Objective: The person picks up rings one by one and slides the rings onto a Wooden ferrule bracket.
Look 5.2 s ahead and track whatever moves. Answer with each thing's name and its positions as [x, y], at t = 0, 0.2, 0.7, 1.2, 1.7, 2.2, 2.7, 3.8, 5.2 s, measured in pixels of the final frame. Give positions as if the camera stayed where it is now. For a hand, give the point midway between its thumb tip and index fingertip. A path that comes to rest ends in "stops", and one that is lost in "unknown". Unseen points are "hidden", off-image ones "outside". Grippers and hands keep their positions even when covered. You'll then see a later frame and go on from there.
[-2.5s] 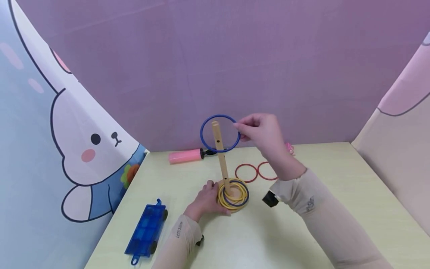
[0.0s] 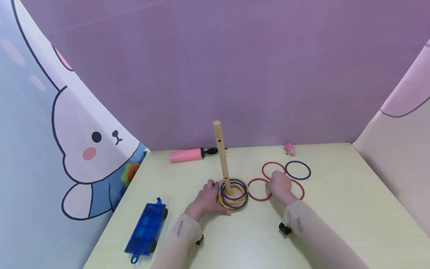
red plastic ring: [260, 189] [261, 191] [261, 192] [243, 185] [224, 144] [226, 148] [235, 188] stops
red plastic ring: [291, 190] [291, 190] [291, 190] [291, 190] [291, 190] [291, 190] [291, 190] [290, 201] [243, 187]
right hand: [270, 186] [271, 187] [270, 186] [254, 176] [238, 137] [239, 144] [248, 182] [301, 199] [253, 178]

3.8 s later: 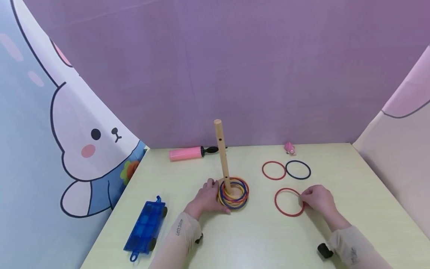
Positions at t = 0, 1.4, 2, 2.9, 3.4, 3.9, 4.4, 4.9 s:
red plastic ring: [290, 202] [243, 187] [228, 160] [232, 165] [237, 186] stops
blue plastic ring: [298, 170] [298, 170] [298, 170] [298, 170] [298, 170] [298, 170] [298, 169] [297, 178]
right hand: [300, 200] [254, 178] [240, 150] [243, 159] [248, 181] [289, 173] [306, 177] [310, 184]

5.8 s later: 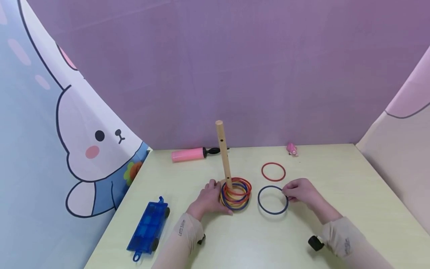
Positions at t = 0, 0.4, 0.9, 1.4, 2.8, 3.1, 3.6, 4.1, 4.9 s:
blue plastic ring: [273, 200] [253, 193] [233, 160] [225, 134] [235, 194] stops
red plastic ring: [273, 172] [273, 172] [273, 172] [273, 172] [273, 172] [273, 172] [272, 181] [270, 193] [252, 197]
right hand: [282, 193] [262, 183] [246, 151] [240, 128] [274, 176] [281, 176] [283, 182] [281, 190] [262, 189]

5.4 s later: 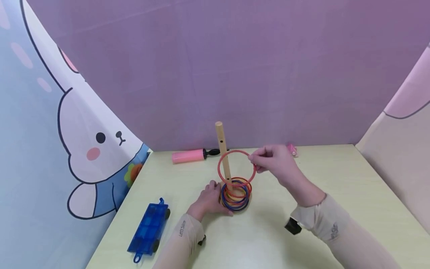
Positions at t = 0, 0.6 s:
red plastic ring: [236, 168] [225, 136]
right hand: [249, 159] [239, 129]

